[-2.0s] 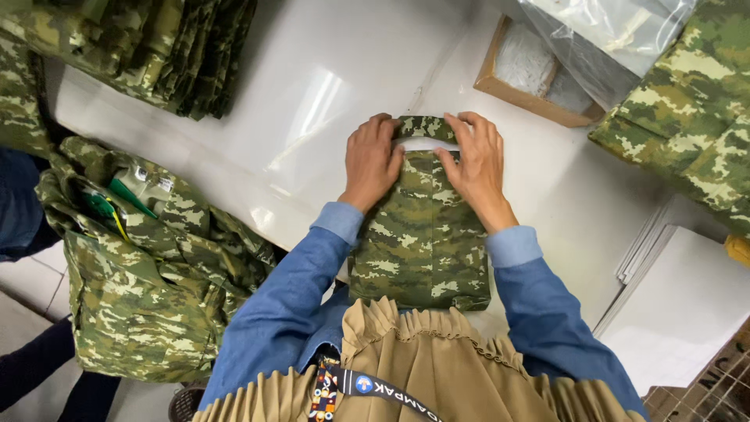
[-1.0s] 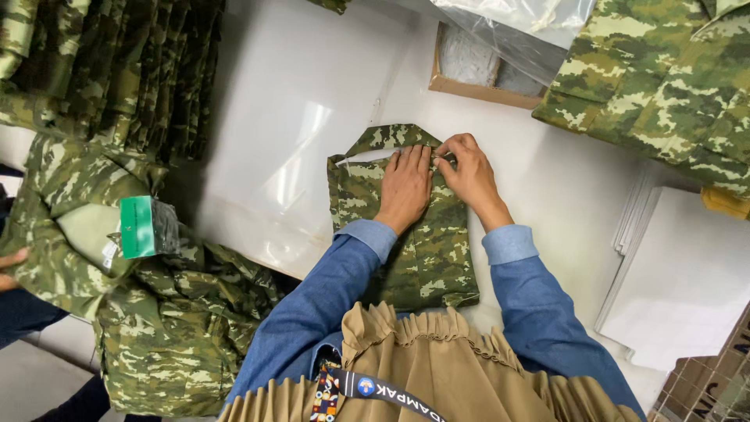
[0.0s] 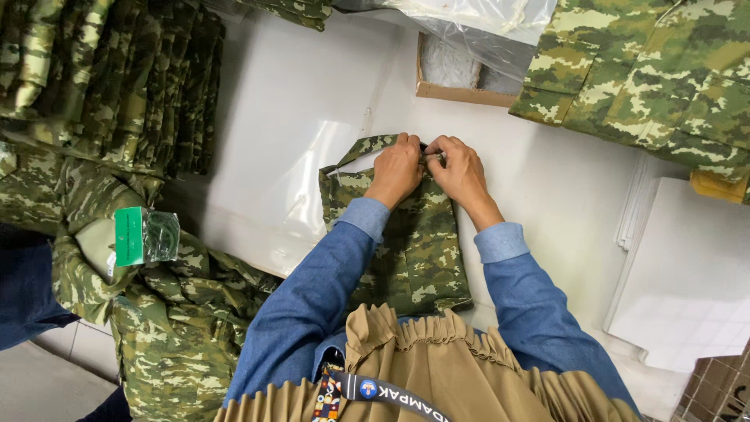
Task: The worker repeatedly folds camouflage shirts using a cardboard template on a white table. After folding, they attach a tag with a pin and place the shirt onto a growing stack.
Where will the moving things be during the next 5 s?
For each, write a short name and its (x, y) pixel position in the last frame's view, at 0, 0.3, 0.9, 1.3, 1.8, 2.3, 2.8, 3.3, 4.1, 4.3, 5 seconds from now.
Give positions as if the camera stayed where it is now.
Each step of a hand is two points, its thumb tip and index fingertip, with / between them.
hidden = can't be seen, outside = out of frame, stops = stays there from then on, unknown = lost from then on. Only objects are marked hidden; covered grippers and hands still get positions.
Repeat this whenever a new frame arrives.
left hand: (418, 173)/(415, 157) (425, 173)/(417, 161) (428, 166)/(422, 167) (421, 160)/(419, 164) (421, 162)/(420, 165) (420, 162)/(419, 165) (424, 166)/(423, 163) (425, 167)/(423, 164) (421, 163)/(418, 166) (422, 163)/(419, 165) (341, 171)/(346, 188)
right hand: (432, 165)/(429, 158) (438, 166)/(432, 162) (438, 63)/(427, 66) (428, 171)/(428, 169) (427, 174)/(427, 167) (429, 156)/(431, 153) (428, 151)/(429, 153) (432, 148)/(427, 149) (425, 157)/(424, 155) (429, 165)/(427, 162) (430, 162)/(433, 171)

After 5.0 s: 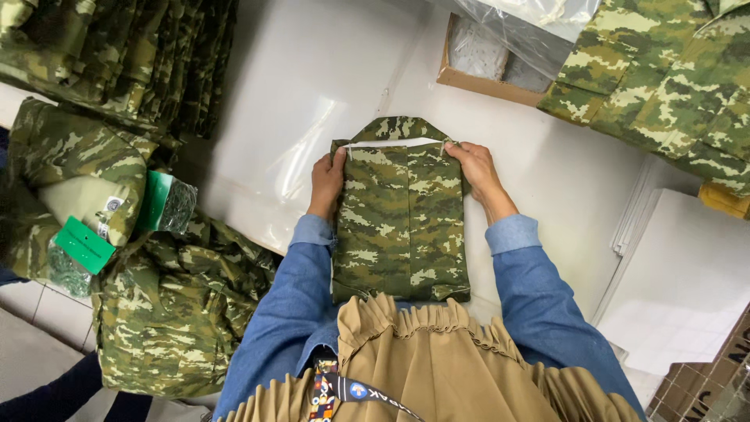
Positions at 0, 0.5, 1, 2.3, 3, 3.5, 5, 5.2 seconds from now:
folded camouflage shirt: (400, 215) (411, 206) (389, 173) (397, 175) (389, 196) outside (706, 97) (706, 97)
left hand: (350, 150)/(352, 168) (350, 260)/(346, 257) (369, 264)/(374, 276) (396, 174)/(401, 166) (333, 220)/(328, 208) (650, 6)/outside (495, 183)/(464, 150) (430, 292)/(424, 258)
right hand: (441, 150)/(442, 159) (451, 228)/(453, 220) (389, 227)/(389, 210) (420, 175)/(446, 148) (440, 227)/(466, 210) outside (486, 294)/(507, 268) (487, 298)/(506, 274)

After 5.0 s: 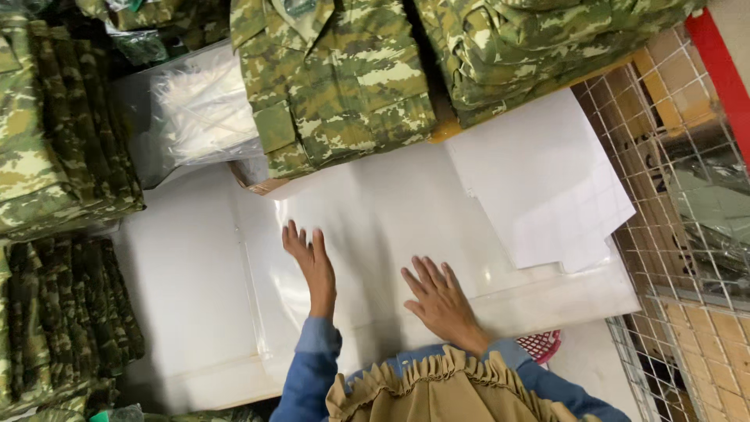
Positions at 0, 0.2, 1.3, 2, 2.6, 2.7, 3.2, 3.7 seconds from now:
camouflage shirt: outside outside outside outside outside outside (359, 360) (318, 337)
left hand: (318, 235)/(290, 228) (367, 339)/(342, 317) outside outside outside (245, 420)/(200, 402) (317, 355)/(313, 356) (259, 332)/(236, 329)
right hand: (404, 308)/(402, 276) (411, 310)/(408, 280) outside outside outside outside/(445, 418) (427, 256)/(427, 249) (363, 253)/(360, 233)

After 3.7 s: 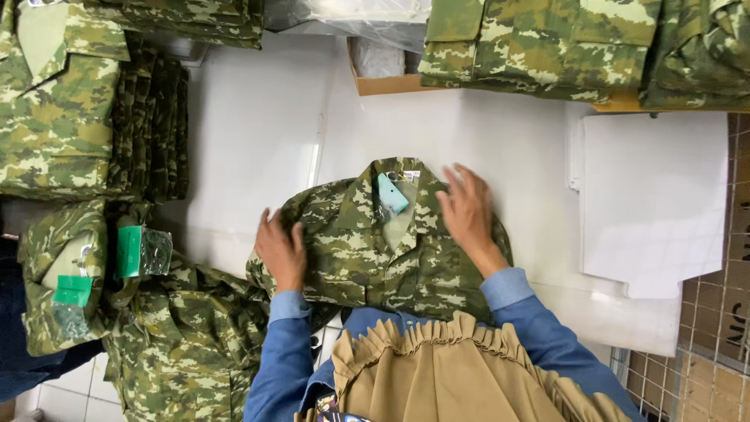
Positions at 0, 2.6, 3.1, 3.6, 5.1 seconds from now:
camouflage shirt: (387, 252) hidden (391, 209) (383, 206) (396, 207)

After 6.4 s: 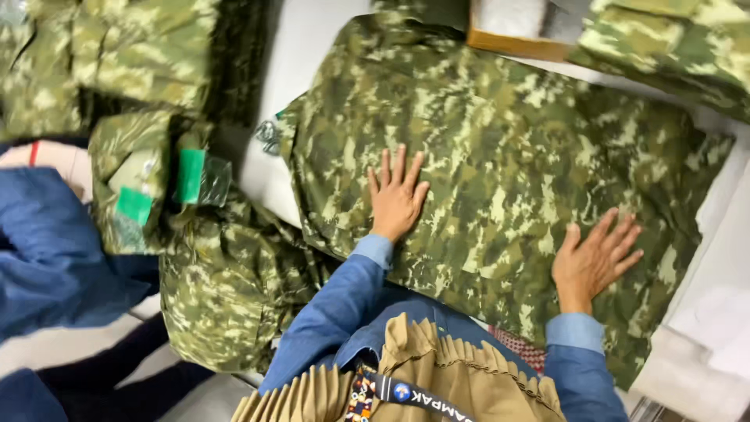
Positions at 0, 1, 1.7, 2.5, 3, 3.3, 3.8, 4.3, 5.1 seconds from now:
camouflage shirt: (486, 188) (464, 173) (468, 189) (468, 189) (468, 189) (468, 189) (468, 189) (475, 179) (482, 167)
white cardboard template: (717, 275) (717, 275) (717, 275) (717, 275) outside (655, 255) (475, 225) (403, 171) (395, 147)
left hand: (428, 189)/(422, 158) (293, 175)/(274, 165) (381, 110)/(370, 78) (500, 258)/(504, 229) (564, 313)/(566, 281) (567, 310)/(556, 304) (355, 220)/(365, 215) (272, 169)/(269, 156) (285, 169)/(279, 131)
right hand: (576, 229)/(617, 216) (578, 228)/(618, 215) (621, 258)/(673, 249) (688, 272)/outside (715, 290)/(715, 291) (625, 236)/(669, 184) (559, 234)/(565, 210) (454, 176)/(467, 164) (442, 159)/(456, 152)

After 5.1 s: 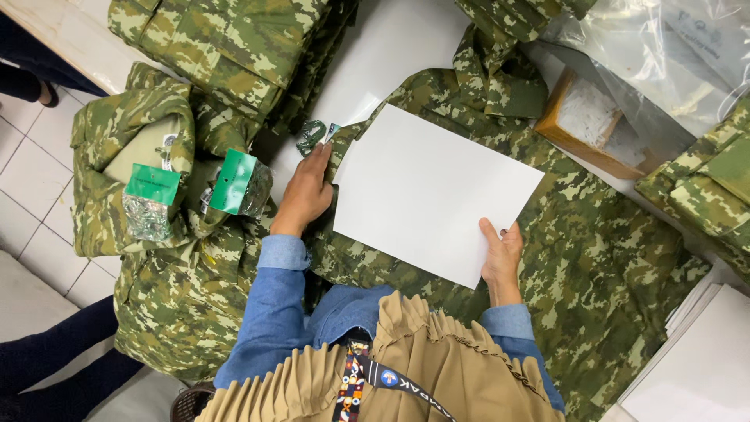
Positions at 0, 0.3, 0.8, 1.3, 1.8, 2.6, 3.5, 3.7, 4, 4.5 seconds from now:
camouflage shirt: (510, 234) (511, 235) (509, 235) (506, 239) (506, 239) (506, 239) (506, 239) (508, 242) (497, 263) (493, 278)
white cardboard template: (434, 193) (434, 194) (428, 194) (420, 195) (412, 200) (402, 202) stops
left hand: (325, 191)/(329, 150) (325, 179)/(327, 152) (323, 172)/(327, 147) (359, 182)/(350, 149) (409, 210)/(408, 179) (416, 214)/(410, 180) (412, 214)/(408, 181) (414, 212)/(410, 178) (413, 213)/(409, 180) (397, 208)/(400, 199)
right hand: (483, 223)/(497, 219) (484, 226)/(497, 221) (479, 228)/(491, 226) (468, 238)/(481, 232) (467, 258)/(469, 261) (463, 270)/(471, 256) (495, 120)/(491, 84) (478, 256)/(470, 248) (473, 308)/(473, 295) (403, 276)/(406, 277)

